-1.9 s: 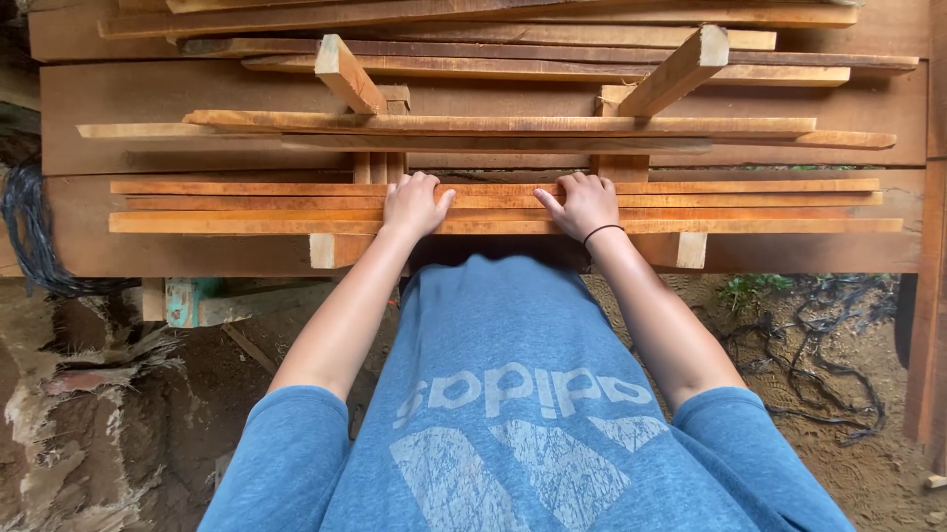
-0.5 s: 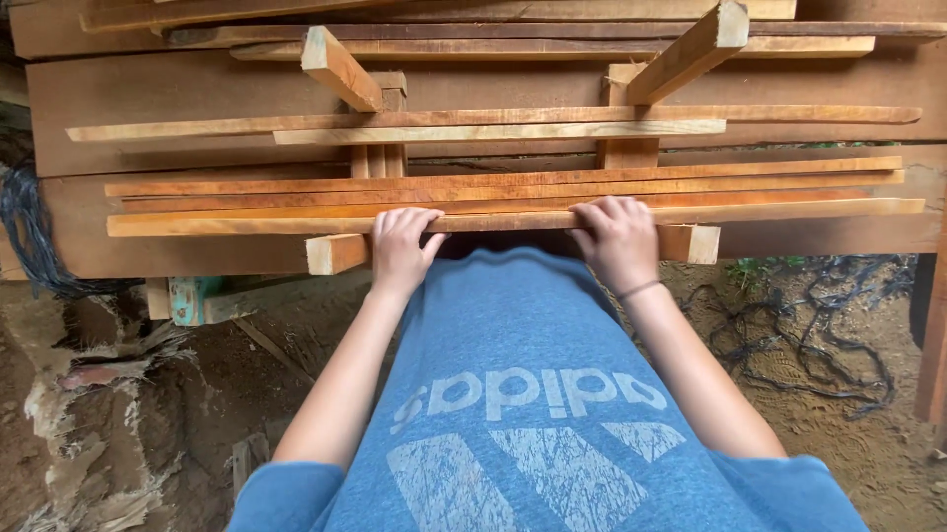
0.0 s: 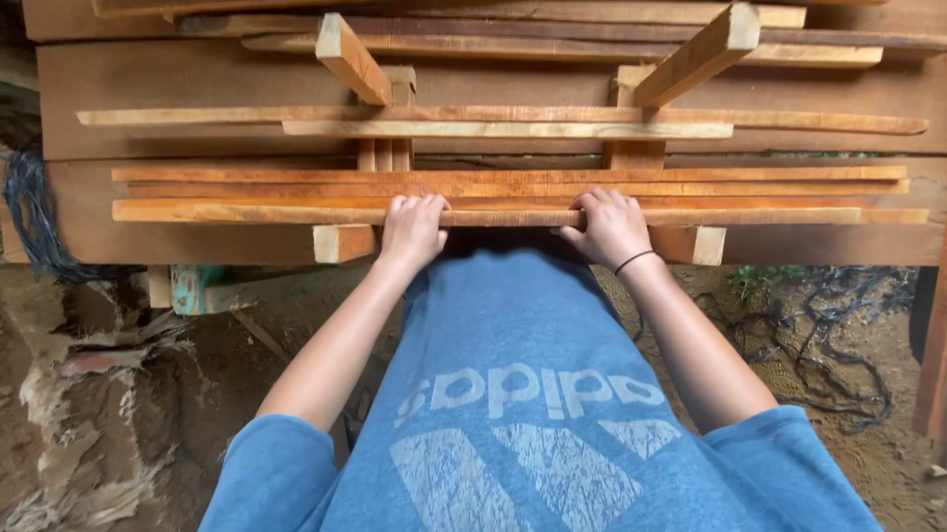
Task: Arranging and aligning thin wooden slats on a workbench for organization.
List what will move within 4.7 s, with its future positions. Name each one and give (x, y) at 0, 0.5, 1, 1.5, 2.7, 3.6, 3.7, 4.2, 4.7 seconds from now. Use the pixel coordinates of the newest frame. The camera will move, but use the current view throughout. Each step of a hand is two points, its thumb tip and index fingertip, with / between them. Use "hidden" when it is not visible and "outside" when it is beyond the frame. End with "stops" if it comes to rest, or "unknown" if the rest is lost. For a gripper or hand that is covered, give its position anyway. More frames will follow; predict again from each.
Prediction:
medium wooden slat with a pointed end: (515, 217) (532, 208) (520, 214) (521, 195) (515, 200) stops
left hand: (440, 232)/(443, 210) (447, 227)/(449, 198) (444, 227)/(451, 206) (460, 208)/(453, 188) (464, 209)/(462, 194) (465, 150)/(456, 141) (457, 150)/(448, 129) (467, 139)/(450, 92) (458, 154)/(453, 120)
right hand: (564, 230)/(576, 208) (572, 230)/(581, 194) (567, 228)/(561, 207) (553, 210)/(561, 185) (541, 215)/(550, 196) (545, 154)/(561, 143) (547, 146)/(562, 121) (536, 125)/(563, 91) (538, 140)/(564, 112)

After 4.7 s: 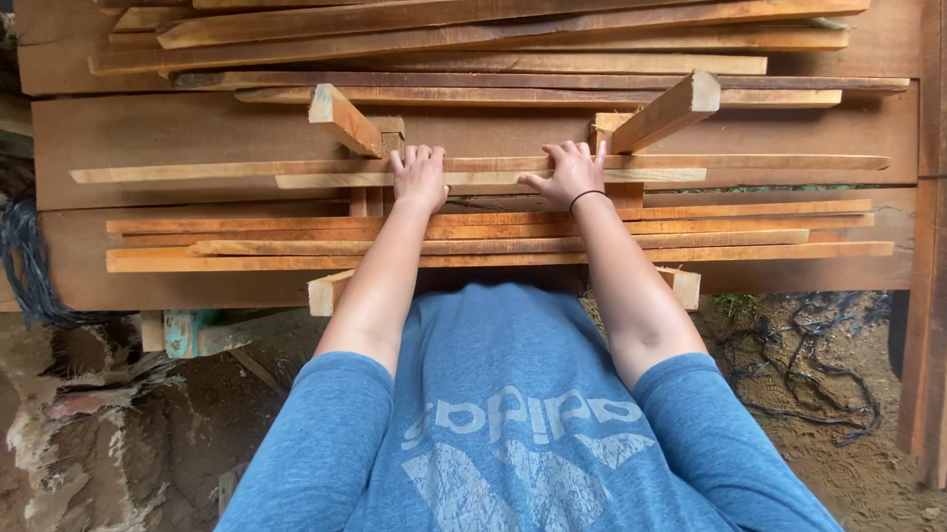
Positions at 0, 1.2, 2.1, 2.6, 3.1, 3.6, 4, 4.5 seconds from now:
long tan wooden slat: (482, 164) (489, 225) (485, 234) stops
short pale wooden slat: (491, 179) (491, 179) (491, 179) (481, 216) (483, 224) (487, 221) (487, 225) (483, 217)
left hand: (444, 189)/(438, 157) (460, 235)/(450, 222) (450, 219)/(442, 215) (444, 211)/(421, 204) (427, 207)/(424, 212) (446, 213)/(430, 209) (440, 212)/(430, 215) (437, 212)/(428, 199)
right hand: (521, 177)/(544, 149) (521, 237)/(536, 220) (521, 212)/(533, 197) (515, 202)/(543, 196) (522, 220)/(533, 206) (515, 220)/(533, 203) (513, 208)/(538, 208) (515, 203)/(529, 199)

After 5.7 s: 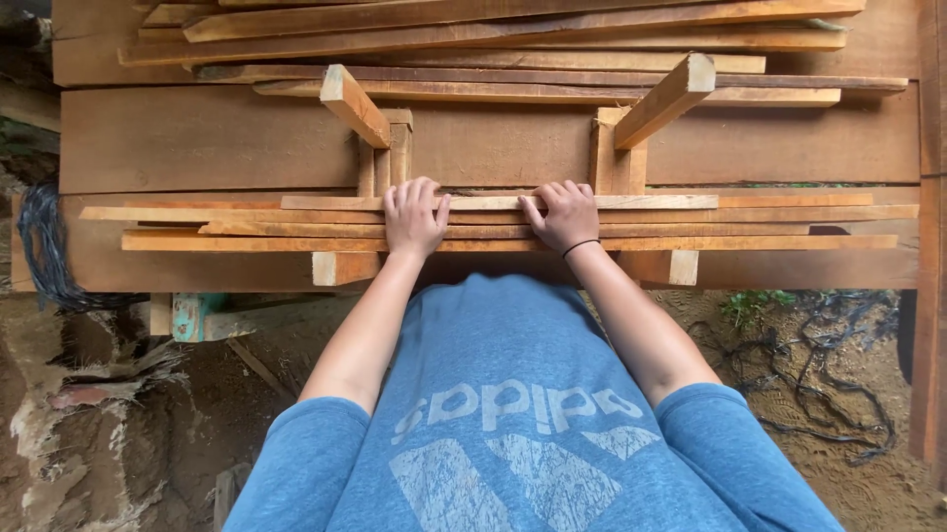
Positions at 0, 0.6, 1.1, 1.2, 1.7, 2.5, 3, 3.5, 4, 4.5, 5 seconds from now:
medium wooden slat with a pointed end: (505, 231) (505, 231) (505, 231) (505, 231) (505, 231) (505, 231) (505, 231) (505, 231) (511, 190) (499, 163) (499, 163)
long tan wooden slat: (499, 217) (499, 219) (498, 221) (500, 222) (494, 219) (503, 199) (500, 169) stops
left hand: (448, 195)/(437, 187) (458, 203)/(446, 197) (466, 206)/(456, 219) (473, 213)/(461, 218) (473, 213)/(465, 207) (481, 215)/(473, 194) (487, 217)/(481, 206) (481, 196)/(474, 195) (474, 198)/(472, 194) (475, 200)/(467, 179) (477, 203)/(469, 189)
right hand: (525, 200)/(536, 194) (533, 212)/(541, 210) (519, 224)/(545, 216) (510, 228)/(540, 216) (515, 227)/(523, 208) (529, 213)/(528, 190) (522, 228)/(529, 212) (526, 193)/(534, 193) (526, 194)/(529, 192) (524, 208)/(533, 182) (516, 207)/(539, 187)

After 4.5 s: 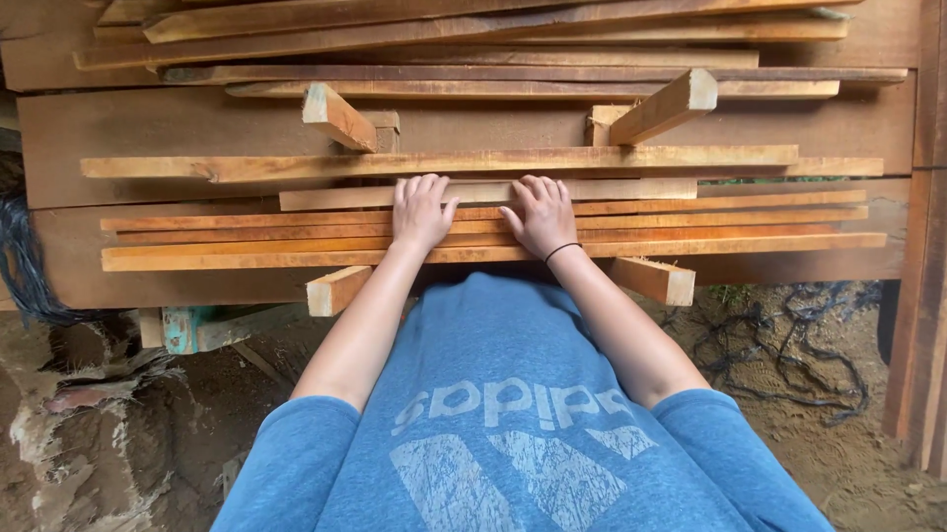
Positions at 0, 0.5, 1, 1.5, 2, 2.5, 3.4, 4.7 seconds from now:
medium wooden slat with a pointed end: (481, 160) (481, 160) (481, 160) (481, 160) (481, 160) (481, 160) (501, 186) (491, 166)
long tan wooden slat: (482, 168) (482, 168) (482, 168) (482, 168) (482, 168) (482, 168) (488, 194) (488, 214)
short pale wooden slat: (488, 192) (487, 195) (485, 204) (492, 231) (493, 250) stops
left hand: (455, 201)/(446, 180) (457, 206)/(449, 191) (454, 200)/(445, 185) (450, 220)/(446, 214) (450, 247)/(444, 244) (450, 201)/(442, 200) (441, 206)/(434, 185) (445, 193)/(438, 197)
right hand: (505, 209)/(514, 183) (497, 210)/(520, 189) (496, 215)/(512, 187) (500, 228)/(515, 214) (496, 266)/(512, 239) (521, 198)/(532, 195) (522, 204)/(531, 184) (507, 211)/(522, 199)

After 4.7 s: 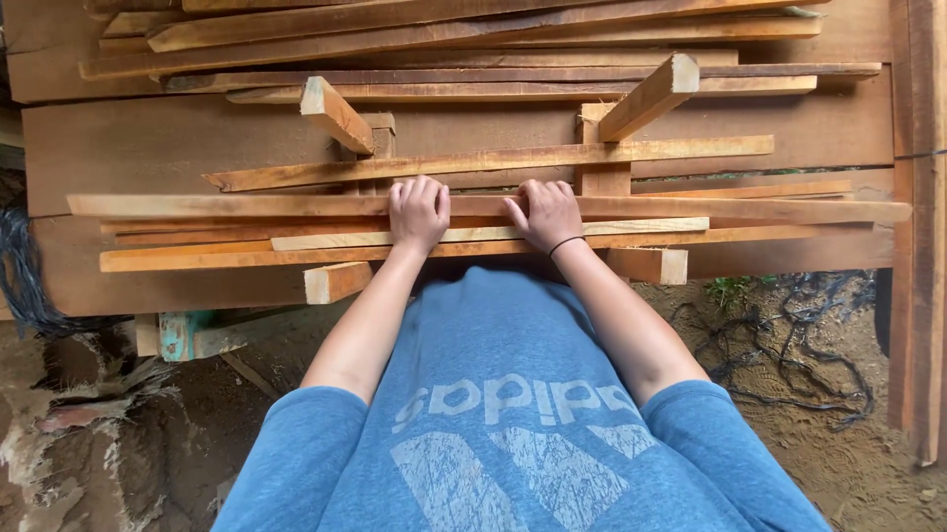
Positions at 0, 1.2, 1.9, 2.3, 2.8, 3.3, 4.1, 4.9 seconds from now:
medium wooden slat with a pointed end: (491, 160) (488, 168) (490, 201) (496, 204) stops
long tan wooden slat: (490, 207) (482, 226) stops
left hand: (447, 188)/(441, 193) (457, 203)/(423, 158) (446, 190)/(426, 195) (438, 185)/(431, 194) (445, 184)/(435, 195) (439, 202)/(436, 202) (442, 202)/(436, 196) (444, 201)/(435, 214)
right hand: (508, 203)/(522, 192) (509, 177)/(534, 152) (512, 184)/(534, 192) (513, 195)/(531, 188) (511, 200)/(528, 186) (513, 212)/(524, 195) (501, 214)/(514, 194) (493, 224)/(509, 203)

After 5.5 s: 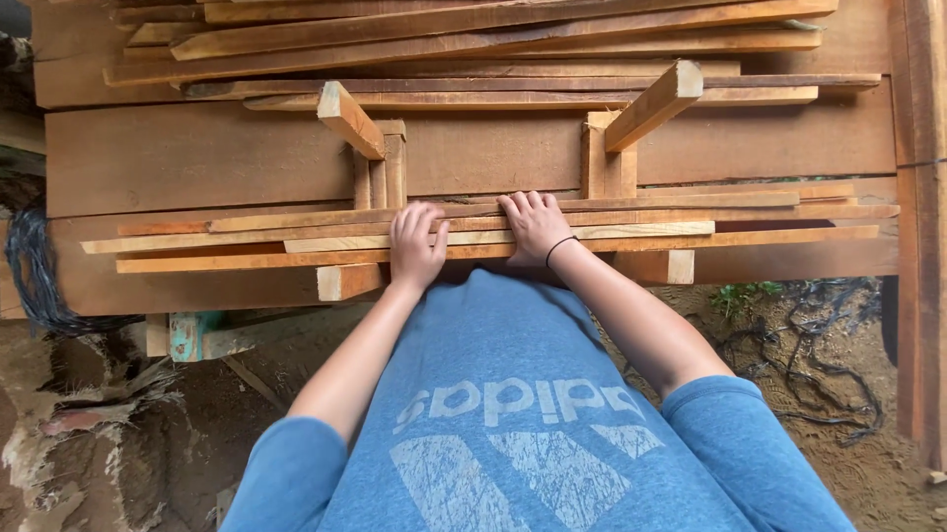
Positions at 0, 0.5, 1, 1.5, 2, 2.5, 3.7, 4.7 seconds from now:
medium wooden slat with a pointed end: (503, 210) (500, 201) (508, 166) (520, 143) (519, 138) (511, 132) (494, 77) (494, 77)
long tan wooden slat: (491, 223) (483, 215) (494, 174) (503, 153) (505, 148) (495, 147) (485, 93) (485, 93)
short pale wooden slat: (499, 236) (497, 230) (507, 189) (517, 166) (516, 162) (509, 159) (484, 97) (484, 97)
stack of orange wooden slats: (496, 248) (490, 240) (500, 202) (509, 178) (511, 175) (501, 172) (490, 118) (490, 118)
bundle of black twine: (36, 276) (36, 276) (36, 276) (36, 276) (36, 276) (36, 276) (36, 276) (82, 211)
left hand: (447, 221)/(443, 210) (442, 208)/(443, 239) (449, 162)/(459, 195) (461, 137)/(462, 177) (522, 192)/(514, 185) (488, 193)/(487, 119) (222, 111)/(193, 64) (82, 227)/(78, 216)
right hand: (511, 268)/(503, 197) (520, 253)/(504, 189) (529, 213)/(519, 153) (536, 200)/(526, 130) (535, 187)/(523, 123) (542, 185)/(536, 119) (192, 100)/(166, 78) (110, 192)/(109, 182)

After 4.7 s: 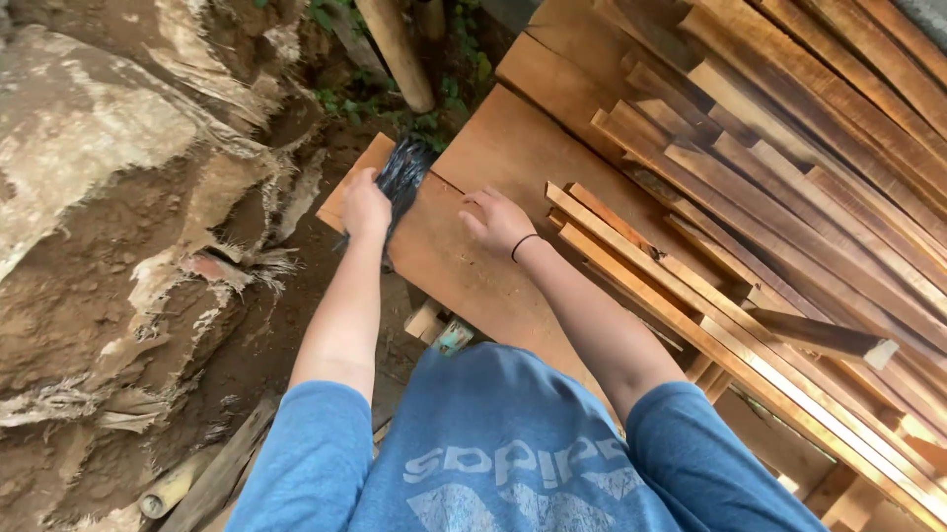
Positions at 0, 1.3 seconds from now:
bundle of black twine: (397, 185) (455, 211)
left hand: (373, 187)/(375, 173) (506, 165)/(511, 168)
right hand: (465, 217)/(464, 202) (499, 234)/(502, 199)

